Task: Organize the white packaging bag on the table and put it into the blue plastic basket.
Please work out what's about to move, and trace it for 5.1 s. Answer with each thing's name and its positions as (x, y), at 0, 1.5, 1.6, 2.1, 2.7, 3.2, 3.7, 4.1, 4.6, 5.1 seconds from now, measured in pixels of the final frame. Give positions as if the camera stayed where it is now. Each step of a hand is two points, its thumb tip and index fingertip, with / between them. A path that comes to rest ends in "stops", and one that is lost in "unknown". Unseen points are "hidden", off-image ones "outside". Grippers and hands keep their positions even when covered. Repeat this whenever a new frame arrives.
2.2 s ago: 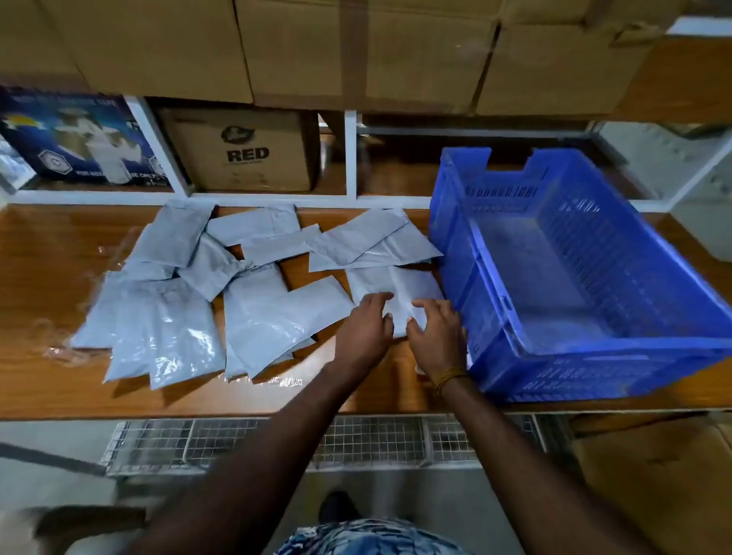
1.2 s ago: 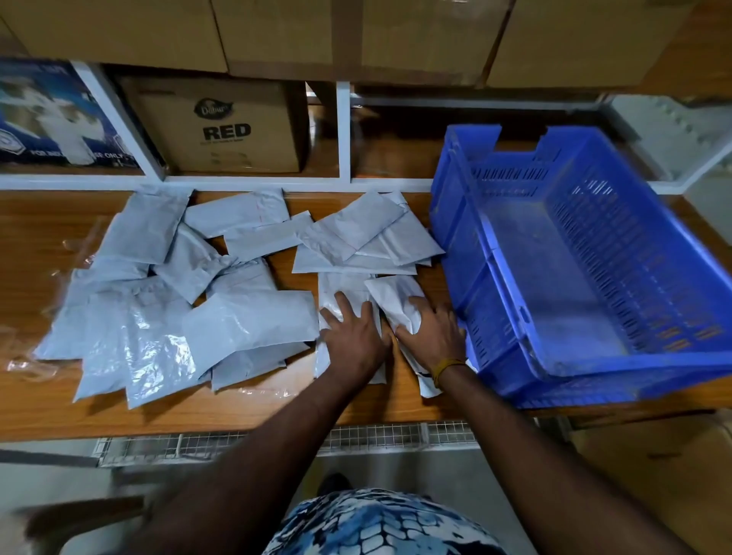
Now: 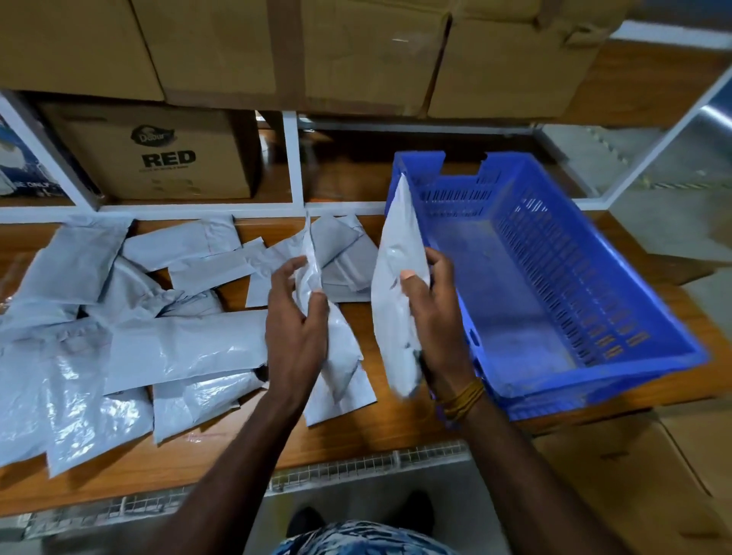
white packaging bag: (398, 286) (502, 306) (502, 306) (502, 306) (502, 306) (502, 306) (502, 306) (502, 306) (502, 306) hidden
white packaging bag: (328, 315) (477, 313) (477, 313) (477, 313) (477, 313) (477, 313) (477, 313) (477, 313) (477, 313) hidden
white packaging bag: (343, 391) (343, 391) (343, 391) (343, 391) (320, 357) (325, 373) (321, 352) (400, 231) (541, 211) (509, 297)
white packaging bag: (189, 347) (189, 347) (189, 347) (189, 347) (208, 344) (211, 343) (219, 350) (301, 258) (493, 230) (468, 303)
left hand: (318, 290)/(302, 259) (493, 230)/(497, 217) (453, 254)/(462, 241) (304, 345)/(303, 324) (204, 378)/(237, 324) (227, 354)/(222, 310) (235, 344)/(228, 307) (306, 244)/(277, 206) (517, 193)/(493, 169) (483, 268)/(457, 253)
right hand: (403, 273)/(406, 261) (533, 226)/(532, 223) (527, 224)/(526, 221) (323, 337)/(321, 311) (293, 353)/(303, 324) (295, 363)/(313, 333) (306, 330)/(307, 325) (400, 225)/(406, 200) (539, 210)/(543, 189) (493, 272)/(502, 263)

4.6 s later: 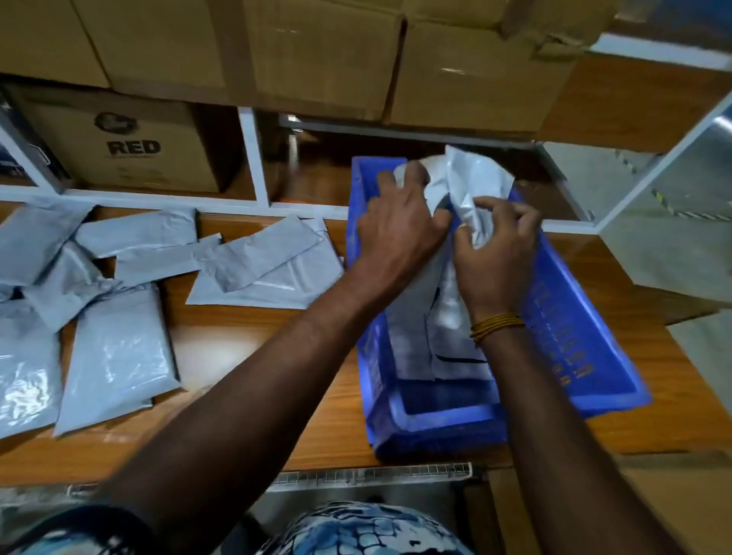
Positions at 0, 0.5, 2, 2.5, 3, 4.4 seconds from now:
white packaging bag: (469, 229) (460, 318) (421, 325) stops
white packaging bag: (421, 246) (418, 320) hidden hidden hidden (406, 311)
white packaging bag: (120, 355) (120, 355) (109, 350) (119, 351) (106, 362) (335, 257)
white packaging bag: (261, 252) (261, 252) (256, 245) (226, 299) (239, 317) (433, 213)
left hand: (445, 207)/(423, 180) (432, 285)/(409, 267) (166, 321)/(128, 296) (166, 339)/(145, 302) (146, 347)/(131, 309) (362, 252)/(334, 203)
right hand: (467, 228)/(476, 205) (443, 291)/(457, 282) (192, 260)/(207, 239) (206, 308)/(225, 326) (210, 335)/(232, 308) (429, 230)/(433, 227)

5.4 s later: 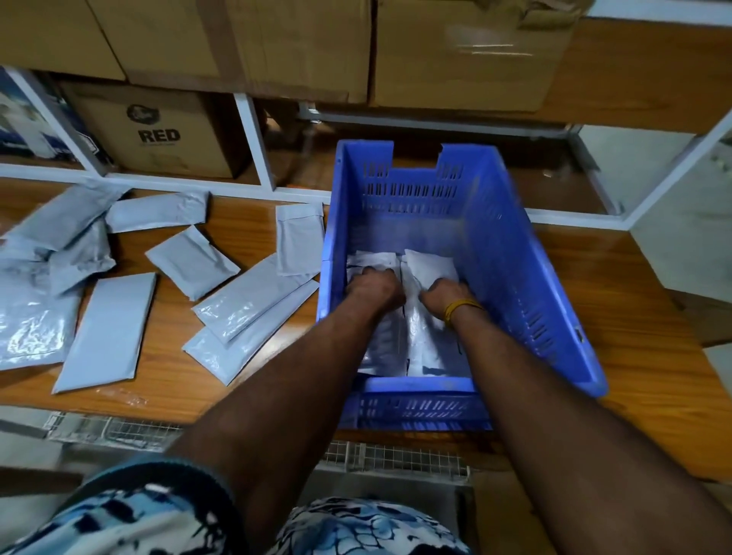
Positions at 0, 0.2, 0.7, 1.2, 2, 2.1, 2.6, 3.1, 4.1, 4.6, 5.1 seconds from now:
white packaging bag: (252, 296) (252, 296) (252, 296) (269, 296) (218, 320) (217, 321) (206, 312) (239, 218) (382, 308) (376, 311) (376, 311)
white packaging bag: (249, 336) (249, 336) (249, 336) (246, 337) (256, 329) (257, 330) (263, 318) (314, 218) (437, 309) stops
small white packaging bag: (300, 238) (300, 238) (300, 238) (300, 238) (300, 238) (300, 238) (300, 238) (300, 238) (300, 238) (300, 238) (273, 231)
left hand: (402, 294)/(389, 286) (404, 264)/(403, 259) (252, 267)/(261, 261) (263, 311)/(255, 285) (215, 330)/(208, 303) (207, 333)/(206, 305) (193, 313)/(197, 295) (228, 225)/(225, 198) (403, 294)/(385, 290) (326, 235)/(339, 227) (207, 262)/(209, 254)
right hand: (418, 292)/(435, 291) (419, 259)/(423, 258) (272, 254)/(260, 239) (265, 302)/(268, 279) (224, 325)/(254, 298) (217, 336)/(248, 302) (235, 319)/(259, 289) (298, 238)/(323, 192) (420, 299)/(432, 281) (382, 224)/(384, 208) (222, 248)/(233, 232)

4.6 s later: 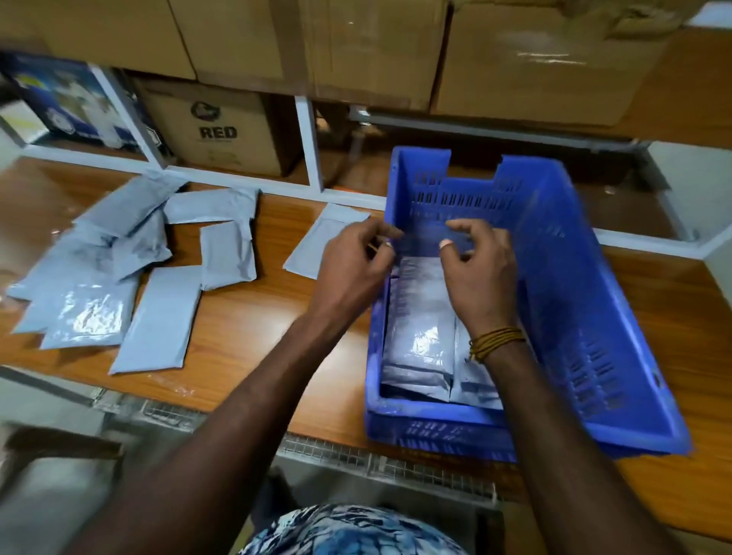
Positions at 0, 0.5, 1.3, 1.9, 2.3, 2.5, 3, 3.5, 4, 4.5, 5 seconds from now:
small white packaging bag: (321, 240) (323, 234) (322, 284) (318, 292) (310, 244) (336, 202) (504, 216) (485, 297) (479, 305) stops
small white packaging bag: (228, 254) (228, 254) (235, 264) (243, 275) (239, 239) (240, 201) (411, 208) (431, 298) (428, 312) (428, 312) hidden
left hand: (386, 248)/(400, 240) (259, 261)/(261, 253) (249, 284)/(243, 266) (252, 294)/(256, 266) (253, 256)/(254, 231) (261, 227)/(256, 197) (432, 246)/(430, 202) (457, 300)/(438, 286) (446, 277)/(455, 262) (268, 292)/(282, 283) (132, 305)/(145, 294)
right hand: (445, 241)/(448, 224) (275, 250)/(286, 234) (273, 292)/(288, 281) (282, 300)/(298, 282) (280, 254)/(289, 233) (305, 229)/(317, 200) (479, 256)/(496, 225) (467, 305)/(487, 292) (487, 279)/(490, 262) (310, 260)/(306, 245) (156, 303)/(154, 290)

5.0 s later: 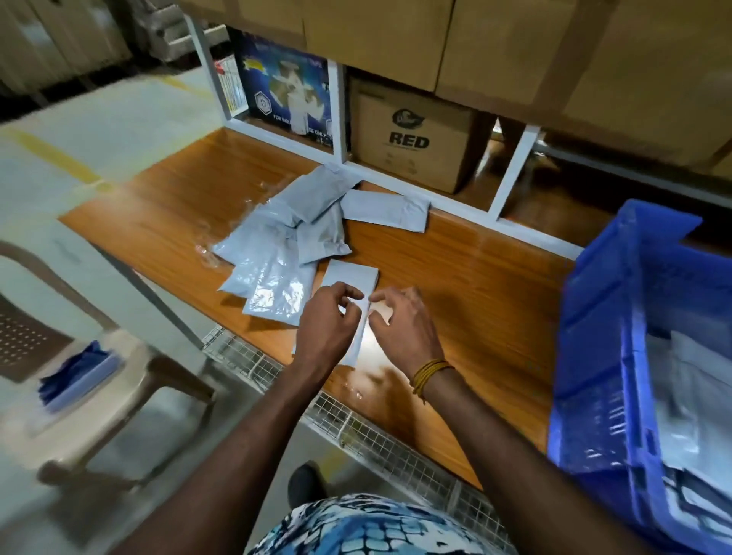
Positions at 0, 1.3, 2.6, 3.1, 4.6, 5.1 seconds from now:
flat white packaging bag: (343, 303) (354, 310) outside outside hidden hidden
glossy white packaging bag: (282, 278) (269, 268) (637, 322) (696, 393) hidden hidden
white packaging bag: (241, 272) (241, 272) (241, 272) (241, 272) (241, 272) (269, 273)
left hand: (351, 305)/(362, 297) (293, 294)/(292, 275) (622, 322)/(626, 286) (712, 359)/(696, 338) (313, 272)/(312, 254) (291, 286)/(282, 250)
right hand: (374, 310)/(371, 295) (331, 312)/(359, 285) (706, 338)/outside outside (355, 253)/(356, 238) (324, 269)/(333, 249)

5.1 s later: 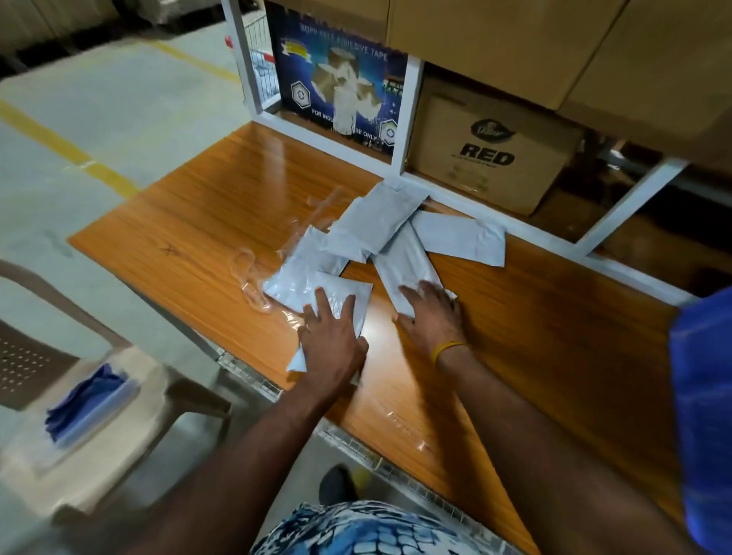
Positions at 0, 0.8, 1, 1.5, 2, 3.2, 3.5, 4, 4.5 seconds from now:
white packaging bag: (333, 322) (365, 322) (379, 321) (660, 409) outside outside outside hidden hidden
white packaging bag: (408, 275) (442, 326) (475, 330) outside outside outside outside outside hidden
white packaging bag: (380, 214) (380, 214) (380, 214) (380, 214) (380, 214) (380, 214) (380, 214) (380, 214) (391, 228)
left hand: (360, 339)/(348, 294) (382, 331)/(381, 295) (400, 324)/(387, 294) (700, 427)/(676, 370) outside outside outside (491, 302)/(494, 292) (433, 244)/(426, 228)
right hand: (396, 316)/(402, 289) (426, 331)/(438, 309) (469, 335)/(479, 312) outside outside outside outside (542, 303)/(540, 284) (452, 253)/(452, 233)

